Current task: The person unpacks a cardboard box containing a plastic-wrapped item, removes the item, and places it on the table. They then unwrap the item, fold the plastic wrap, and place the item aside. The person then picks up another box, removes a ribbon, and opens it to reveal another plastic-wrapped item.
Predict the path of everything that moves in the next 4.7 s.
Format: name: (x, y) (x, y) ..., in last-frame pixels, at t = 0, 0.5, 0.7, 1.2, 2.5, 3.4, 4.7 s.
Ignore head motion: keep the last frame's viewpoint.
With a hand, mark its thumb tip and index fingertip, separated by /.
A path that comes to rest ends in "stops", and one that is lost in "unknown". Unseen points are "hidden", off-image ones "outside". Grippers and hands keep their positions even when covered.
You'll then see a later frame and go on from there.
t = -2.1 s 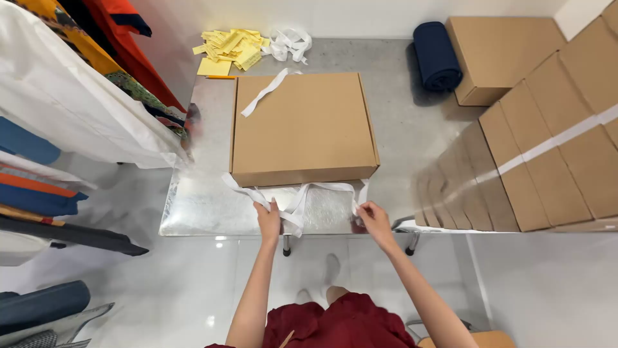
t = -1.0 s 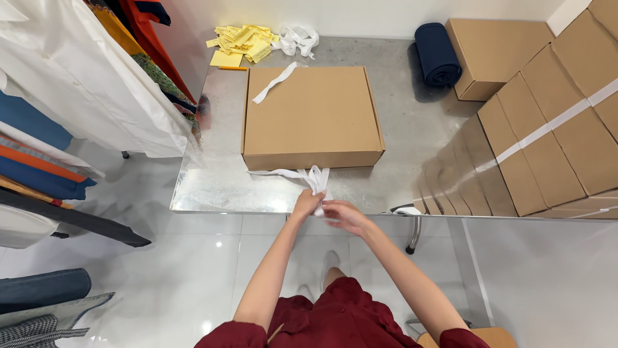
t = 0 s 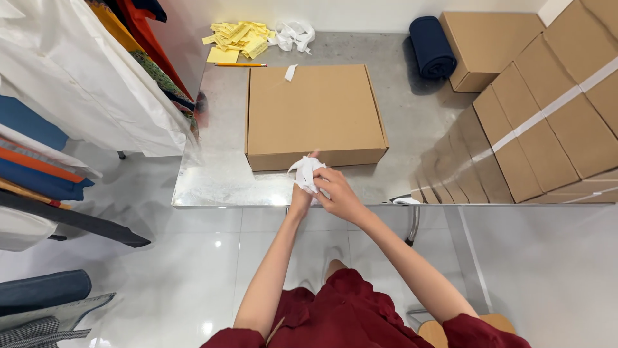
white ribbon: (307, 174) (316, 201) (326, 213) (314, 203) (291, 192) (290, 181) (326, 59)
left hand: (316, 168)/(324, 156) (309, 188)/(316, 190) (326, 200)/(332, 205) (322, 188)/(328, 193) (279, 164)/(283, 166) (281, 143)/(283, 153) (319, 52)/(311, 53)
right hand: (308, 191)/(317, 194) (332, 206)/(332, 179) (331, 193)/(323, 179) (318, 209)/(306, 208) (312, 203)/(310, 210) (325, 205)/(326, 203) (324, 48)/(326, 46)

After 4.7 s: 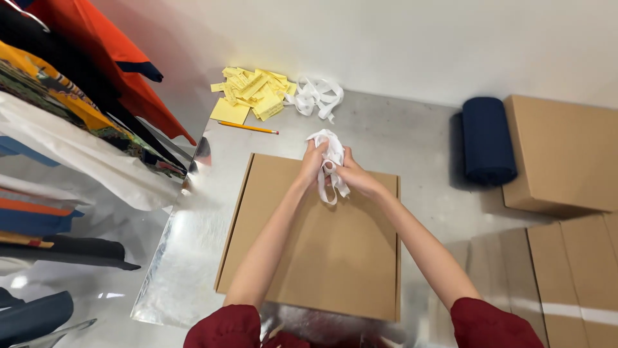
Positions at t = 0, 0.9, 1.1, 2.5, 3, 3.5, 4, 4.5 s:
white ribbon: (329, 159) (326, 95) (331, 101) hidden hidden hidden hidden hidden
cardboard box with hinged lid: (314, 235) (314, 235) (314, 235) (314, 246) (362, 285) (362, 268) (372, 296) (387, 290)
left hand: (325, 140)/(316, 134) (322, 97)/(313, 99) (317, 95)/(311, 99) (224, 316)/(218, 308) outside/(270, 338) outside/(268, 342) outside (271, 302)/(284, 274)
right hand: (321, 165)/(329, 152) (331, 105)/(341, 81) (346, 105)/(355, 87) (394, 323)/(398, 309) outside outside outside (574, 333)/(561, 320)

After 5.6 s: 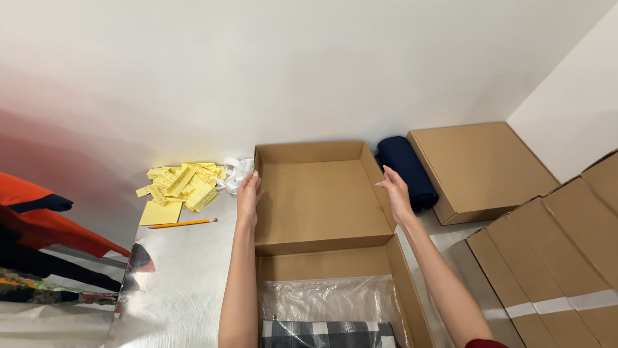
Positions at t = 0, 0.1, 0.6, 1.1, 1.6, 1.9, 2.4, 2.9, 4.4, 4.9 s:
cardboard box with hinged lid: (326, 246) (325, 256) (325, 256) (325, 256) (325, 256) (325, 256) (325, 256) (325, 256) (325, 256) (320, 259)
plaid fabric roll in clear plastic bag: (326, 331) (326, 331) (326, 331) (331, 336) (323, 333) (323, 330) (324, 330) (361, 307) (461, 291) (461, 291)
left hand: (258, 174)/(252, 174) (257, 173)/(253, 172) (257, 257)/(268, 253) (301, 335)/outside (287, 337)/(250, 331) (293, 333)/(264, 335) (300, 337)/(285, 323) (320, 297)/(308, 283) (274, 278)/(277, 273) (249, 193)/(255, 211)
right hand: (378, 184)/(385, 165) (378, 186)/(386, 166) (422, 248)/(418, 236) (373, 325)/(373, 304) (361, 327)/(390, 299) (354, 317)/(371, 310) (358, 315)/(372, 301) (426, 291)/(433, 291) (430, 288)/(448, 272) (401, 276)/(402, 274)

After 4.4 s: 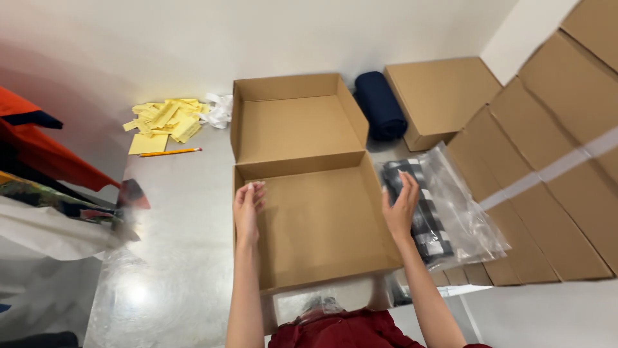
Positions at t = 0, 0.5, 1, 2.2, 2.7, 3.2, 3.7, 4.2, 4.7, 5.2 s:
cardboard box with hinged lid: (307, 184) (295, 177) (298, 165) (329, 245) (333, 242) (332, 245) (330, 240) (322, 227) (325, 222) (305, 214)
left hand: (252, 185)/(256, 184) (228, 114)/(237, 138) (243, 121)/(240, 123) (226, 252)/(215, 223) (267, 321)/(266, 306) (263, 338)/(266, 292) (295, 323)/(263, 284) (271, 299)/(263, 283) (255, 265)/(251, 273) (242, 259)/(245, 262)
right hand: (387, 188)/(400, 172) (369, 195)/(371, 194) (372, 186)/(376, 188) (442, 243)/(444, 212) (423, 286)/(406, 257) (415, 289)/(403, 263) (427, 271)/(412, 246) (374, 268)/(382, 240) (345, 280)/(355, 240) (296, 268)/(301, 243)

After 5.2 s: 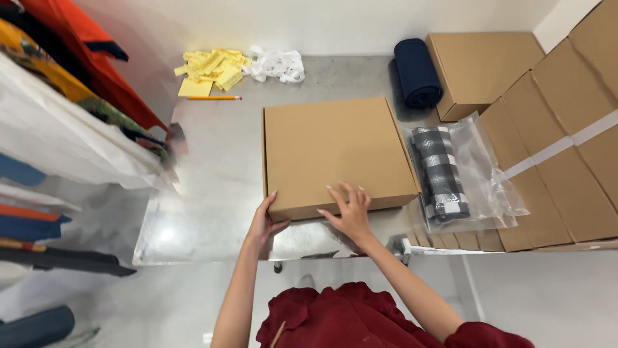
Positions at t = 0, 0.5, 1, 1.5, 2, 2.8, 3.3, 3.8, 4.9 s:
cardboard box with hinged lid: (336, 158) (359, 66) (418, 40) (469, 43) (495, 41) (485, 57) stops
plaid fabric roll in clear plastic bag: (444, 174) (444, 174) (444, 174) (444, 174) (444, 174) (439, 170) (407, 184) (316, 191) (257, 205)
left hand: (277, 186)/(275, 198) (310, 111)/(306, 125) (392, 72)/(373, 98) (440, 95)/(407, 76) (470, 95)/(445, 70) (406, 118)/(392, 106) (404, 173)/(389, 178) (319, 181)/(299, 182) (195, 213)/(199, 216)
right hand: (320, 211)/(327, 188) (416, 160)/(423, 154) (461, 134)/(466, 128) (471, 119)/(473, 113) (476, 113)/(476, 109) (438, 165)/(452, 152) (408, 171)/(419, 165) (315, 187)/(323, 174) (229, 224)/(223, 211)

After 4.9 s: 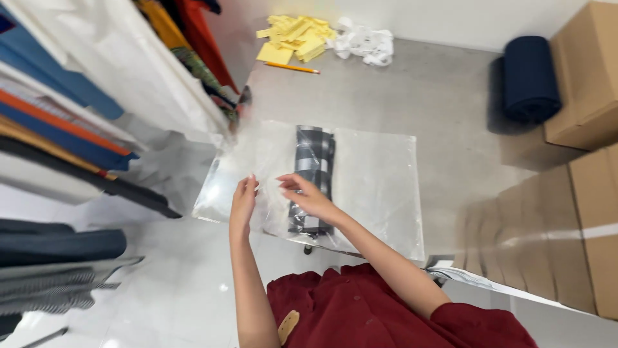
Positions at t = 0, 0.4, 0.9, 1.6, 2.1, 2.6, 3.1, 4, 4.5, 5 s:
left hand: (252, 174)/(253, 178) (309, 172)/(304, 160) (333, 187)/(326, 170) (335, 178)/(327, 172) (377, 153)/(386, 145) (385, 142)/(386, 147) (366, 109)/(368, 112) (350, 133)/(335, 121) (369, 174)/(368, 183) (386, 174)/(391, 178)
right hand: (282, 193)/(278, 178) (369, 177)/(368, 172) (418, 196)/(421, 192) (402, 142)/(408, 136) (380, 160)/(379, 156) (391, 138)/(387, 149) (405, 183)/(408, 196) (396, 201)/(395, 200) (424, 189)/(427, 190) (362, 190)/(363, 183)

